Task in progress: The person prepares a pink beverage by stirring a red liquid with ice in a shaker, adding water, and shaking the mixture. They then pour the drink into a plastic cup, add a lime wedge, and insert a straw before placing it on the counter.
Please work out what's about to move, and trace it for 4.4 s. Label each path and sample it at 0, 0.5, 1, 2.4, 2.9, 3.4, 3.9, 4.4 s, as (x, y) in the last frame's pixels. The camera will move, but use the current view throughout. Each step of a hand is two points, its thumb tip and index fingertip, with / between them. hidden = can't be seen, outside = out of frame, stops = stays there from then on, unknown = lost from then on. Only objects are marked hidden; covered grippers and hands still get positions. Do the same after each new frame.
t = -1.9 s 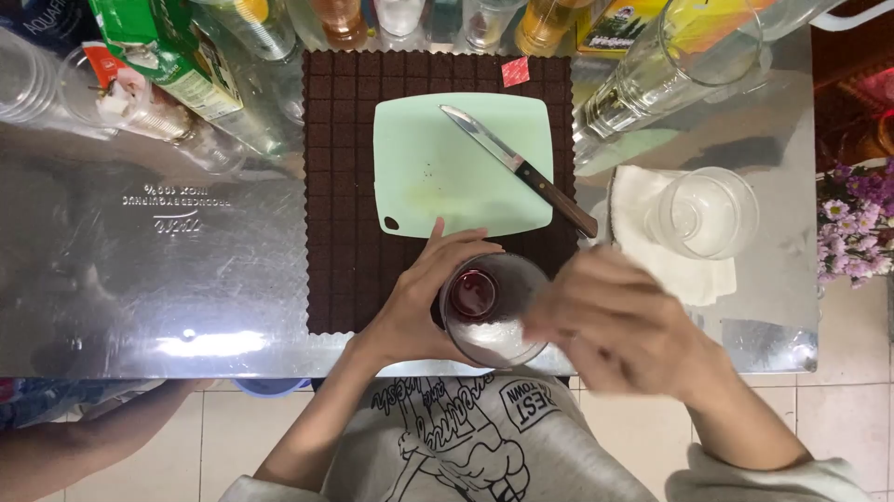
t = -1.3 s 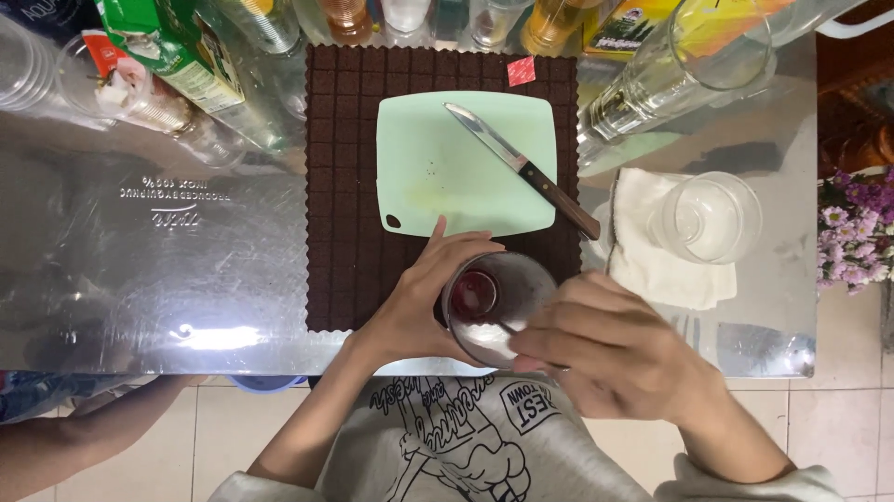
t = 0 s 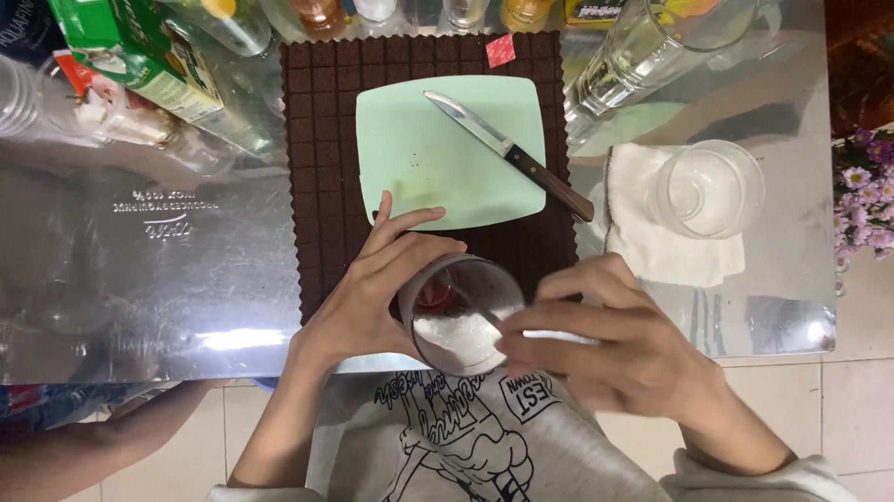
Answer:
clear plastic shaker cup: (460, 312) (465, 316) (470, 331) (462, 312) (466, 317) (468, 320) (474, 330) (453, 311)
long metal spoon: (492, 319) (475, 340) (498, 345) (469, 365) (488, 331) (472, 347) (466, 347) (459, 347)
left hand: (462, 365)/(459, 253) (462, 368)/(460, 254) (469, 375)/(462, 267) (461, 355)/(456, 257) (462, 365)/(459, 260) (461, 368)/(459, 261) (468, 378)/(474, 266) (467, 359)/(444, 254)
right hand: (511, 368)/(505, 351) (507, 374)/(492, 378) (512, 377)/(509, 364) (473, 413)/(482, 399) (487, 406)/(497, 363) (488, 400)/(478, 387) (510, 403)/(513, 392) (463, 400)/(473, 383)

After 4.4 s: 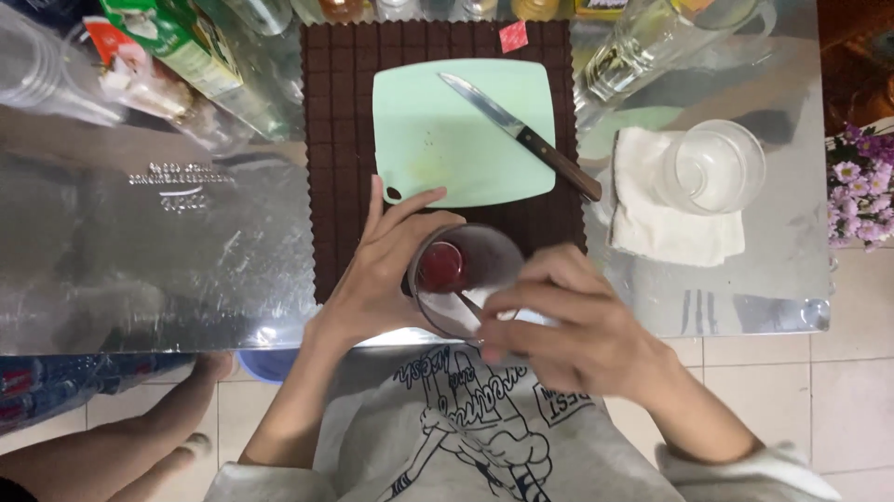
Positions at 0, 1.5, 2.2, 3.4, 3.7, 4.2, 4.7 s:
clear plastic shaker cup: (465, 279) (466, 290) (463, 297) (496, 294) (513, 294) (520, 299) (509, 297)
long metal spoon: (474, 308) (477, 312) (494, 280) (513, 297) (528, 314) (539, 303) (543, 290)
left hand: (477, 328)/(458, 222) (481, 322)/(431, 238) (504, 318)/(418, 257) (511, 369)/(477, 232) (518, 363)/(501, 230) (517, 358)/(517, 231) (508, 356)/(514, 231)
right hand: (478, 359)/(487, 342) (500, 362)/(484, 340) (507, 316)/(498, 295) (575, 289)/(537, 320) (566, 324)/(537, 330) (557, 346)/(553, 348) (552, 327)/(550, 310)

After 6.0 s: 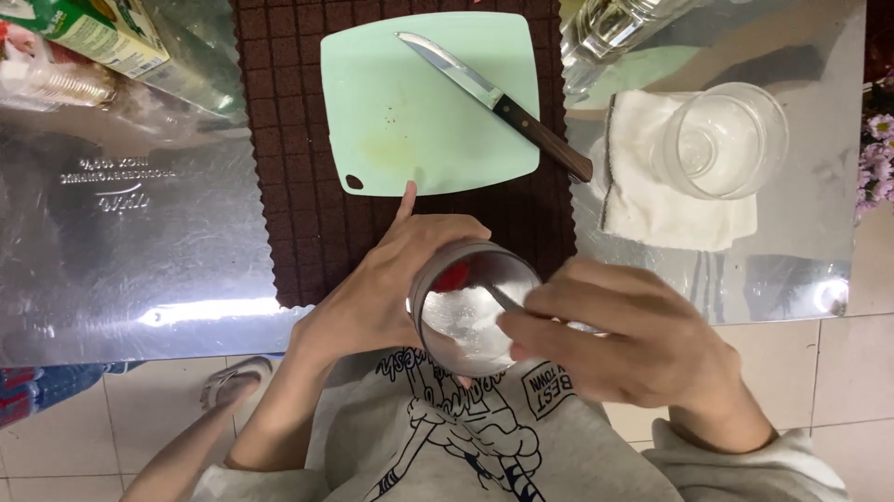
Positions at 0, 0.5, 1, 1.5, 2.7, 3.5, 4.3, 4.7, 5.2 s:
long metal spoon: (508, 304) (476, 328) (494, 332) (477, 329) (507, 314) (499, 304) (503, 310) (546, 351) (561, 373)
left hand: (474, 369)/(481, 231) (474, 360)/(473, 234) (464, 374)/(473, 235) (462, 381)/(475, 234) (453, 390)/(521, 271) (434, 391)/(506, 253) (439, 389)/(500, 249) (453, 392)/(512, 262) (447, 389)/(509, 256)
right hand: (510, 344)/(509, 326) (499, 374)/(483, 355) (542, 396)/(502, 361) (524, 364)/(505, 383) (537, 326)/(533, 346) (535, 331)/(508, 334) (520, 357)/(501, 337) (624, 360)/(576, 369) (649, 407)/(582, 398)

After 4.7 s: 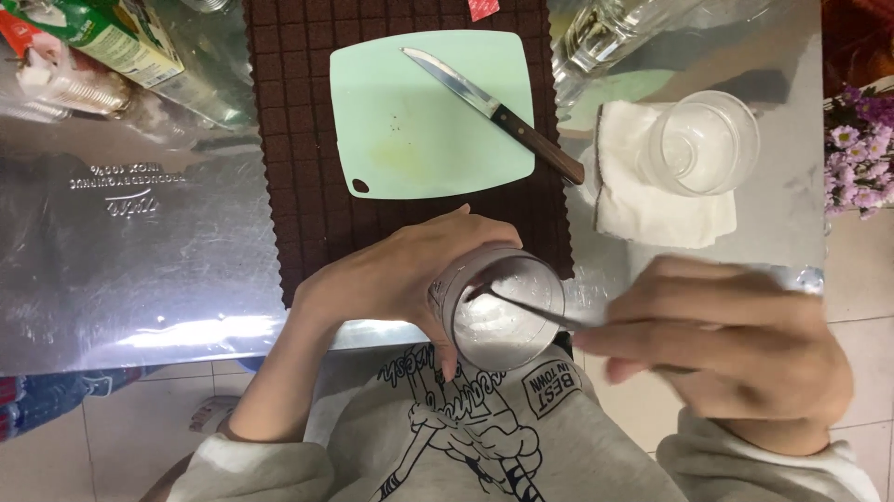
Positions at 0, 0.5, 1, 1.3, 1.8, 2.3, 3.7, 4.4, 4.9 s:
clear plastic shaker cup: (497, 304) (493, 300) (487, 291) (388, 214) (288, 212) (368, 269) (372, 262) (409, 240) (474, 221)
long metal spoon: hidden hidden (675, 305) (714, 215) (579, 252) (613, 382) (646, 162) stops
left hand: (462, 383)/(516, 255) (456, 382)/(512, 250) (464, 353)/(504, 240) (418, 275)/(406, 169) (359, 287)/(271, 153) (399, 326)/(343, 214) (436, 292)/(359, 205) (479, 247)/(406, 182) (511, 276)/(452, 154)
right hand: (629, 331)/(585, 342) (655, 368)/(592, 368) (860, 311)/(803, 288) (867, 222)/(820, 218) (676, 231)/(650, 225) (800, 340)/(773, 340) outside outside outside

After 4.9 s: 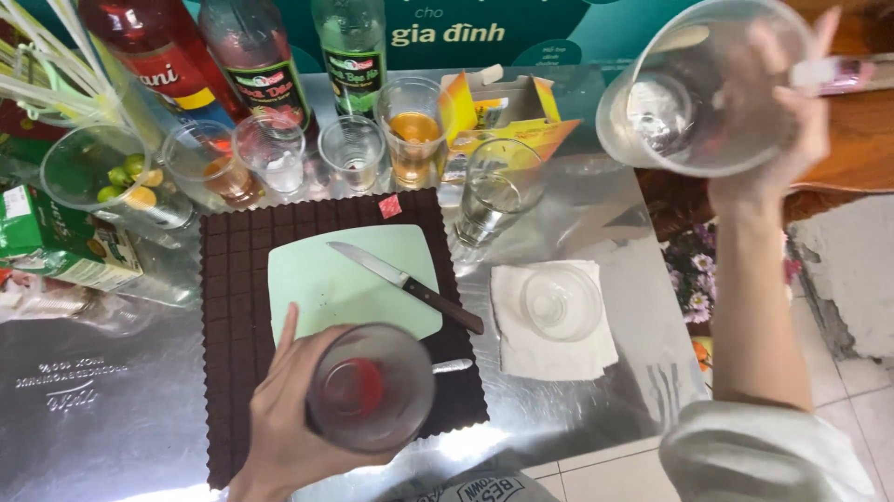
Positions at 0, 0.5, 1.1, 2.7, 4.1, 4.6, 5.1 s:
clear plastic shaker cup: (370, 388) (464, 349) (418, 364) (418, 382) (347, 380) (371, 390) (406, 395)
clear plastic pitcher: (705, 91) (648, 253) (446, 304) (697, 140) (599, 82) stops
tall clear drinking glass: (497, 190) (497, 190) (497, 190) (497, 190) (497, 190) (498, 196) (510, 249)
left hand: (409, 431)/(346, 336) (496, 408)/(426, 304) (459, 427)/(389, 318) (458, 435)/(387, 325) (403, 419)/(330, 330) (422, 429)/(353, 345) (450, 441)/(384, 342)
right hand: (787, 86)/(828, 10) (744, 248)/(716, 124) (520, 317)/(535, 271) (834, 92)/(797, 71) (671, 84)/(669, 90) (483, 241)/(498, 167) (469, 286)/(522, 204)

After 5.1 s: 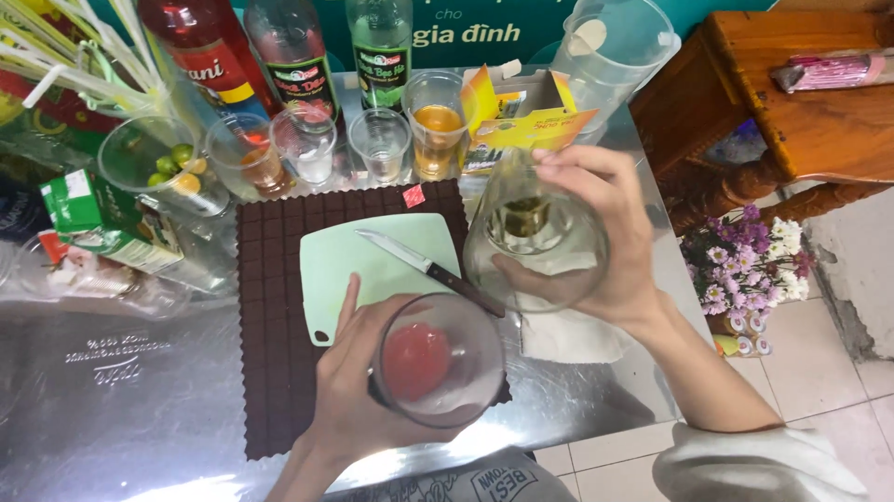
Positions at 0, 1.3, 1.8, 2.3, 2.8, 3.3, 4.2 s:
clear plastic shaker cup: (437, 360) (466, 343) (465, 342) (465, 343) (465, 345) (461, 346) (439, 398)
tall clear drinking glass: (534, 227) (535, 221) (529, 215) (521, 219) (520, 219) (518, 216) (642, 118)
left hand: (479, 406)/(417, 308) (506, 403)/(432, 288) (505, 402)/(430, 288) (505, 406)/(425, 286) (503, 407)/(424, 286) (502, 406)/(421, 289) (483, 439)/(424, 329)
right hand: (496, 258)/(551, 173) (489, 240)/(557, 197) (495, 229)/(552, 202) (488, 240)/(540, 210) (498, 253)/(536, 214) (518, 232)/(549, 211) (593, 140)/(675, 50)

